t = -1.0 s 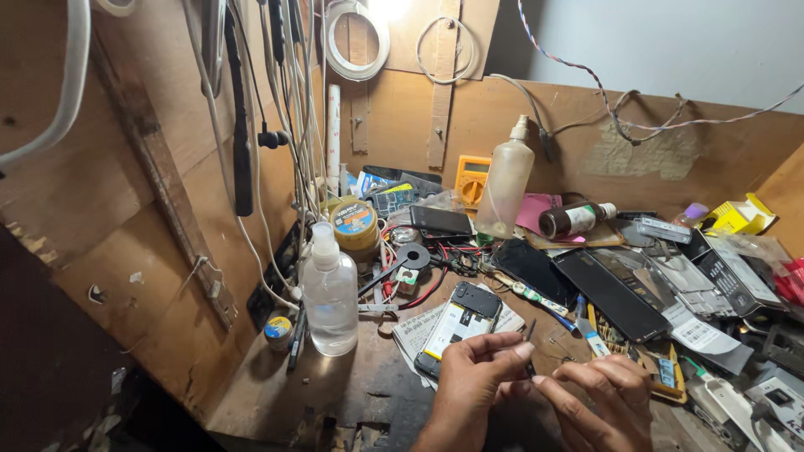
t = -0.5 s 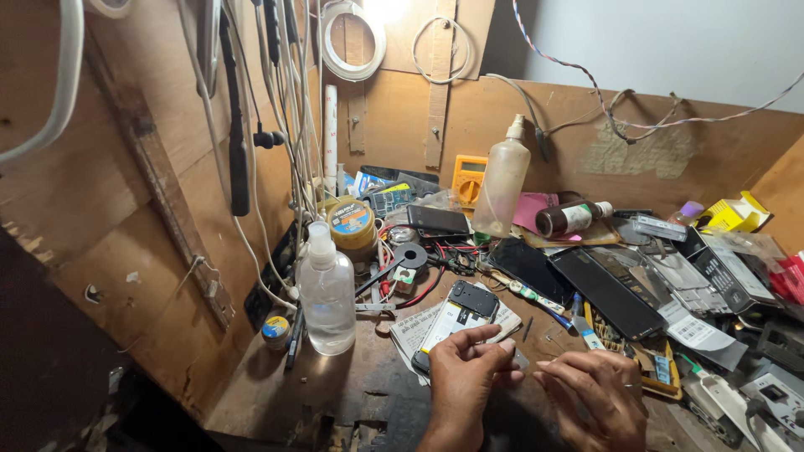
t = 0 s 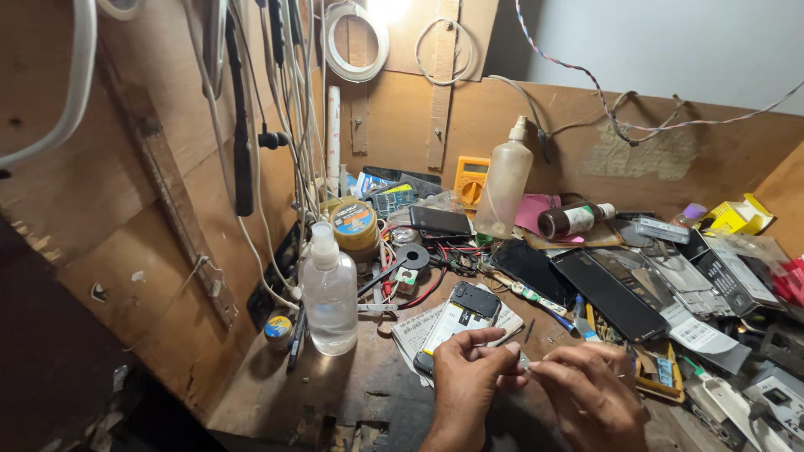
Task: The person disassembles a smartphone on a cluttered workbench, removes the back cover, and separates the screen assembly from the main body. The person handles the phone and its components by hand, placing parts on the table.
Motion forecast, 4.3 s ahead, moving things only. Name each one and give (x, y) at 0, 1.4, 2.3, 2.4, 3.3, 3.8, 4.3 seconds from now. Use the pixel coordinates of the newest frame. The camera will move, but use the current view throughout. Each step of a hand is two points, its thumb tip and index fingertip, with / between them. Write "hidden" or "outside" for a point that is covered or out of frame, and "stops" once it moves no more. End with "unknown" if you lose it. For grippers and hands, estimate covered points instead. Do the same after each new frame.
small thin metal piece: (524, 362) (485, 291) (485, 292) (485, 291) (472, 287) (472, 287) (477, 283)
left hand: (514, 345)/(504, 334) (485, 361)/(438, 307) stops
right hand: (537, 371)/(538, 359) (493, 286)/(498, 297) (489, 286)/(495, 300) (488, 285)/(493, 299) (474, 281)/(484, 296) (473, 283)/(482, 291) (480, 276)/(485, 275)

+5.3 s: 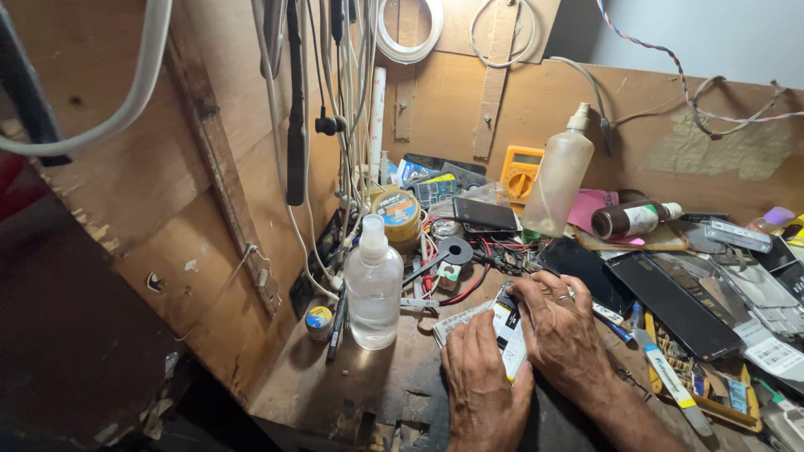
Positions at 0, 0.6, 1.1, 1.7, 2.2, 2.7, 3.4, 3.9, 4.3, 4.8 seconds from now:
left hand: (528, 370)/(488, 310) (529, 370)/(489, 311) (528, 370)/(489, 311) (527, 369)/(487, 310) (525, 368)/(488, 309) (527, 366)/(489, 309) (552, 359)/(530, 303) (574, 350)/(557, 308) (565, 357)/(548, 306) (527, 352)/(478, 293)
right hand: (521, 309)/(516, 286) (524, 306)/(515, 285) (523, 312)/(518, 286) (526, 307)/(519, 286) (570, 293)/(571, 276) (595, 311)/(603, 293) (597, 342)/(604, 325) (602, 344)/(608, 329) (606, 346)/(614, 328) (609, 343)/(616, 331)

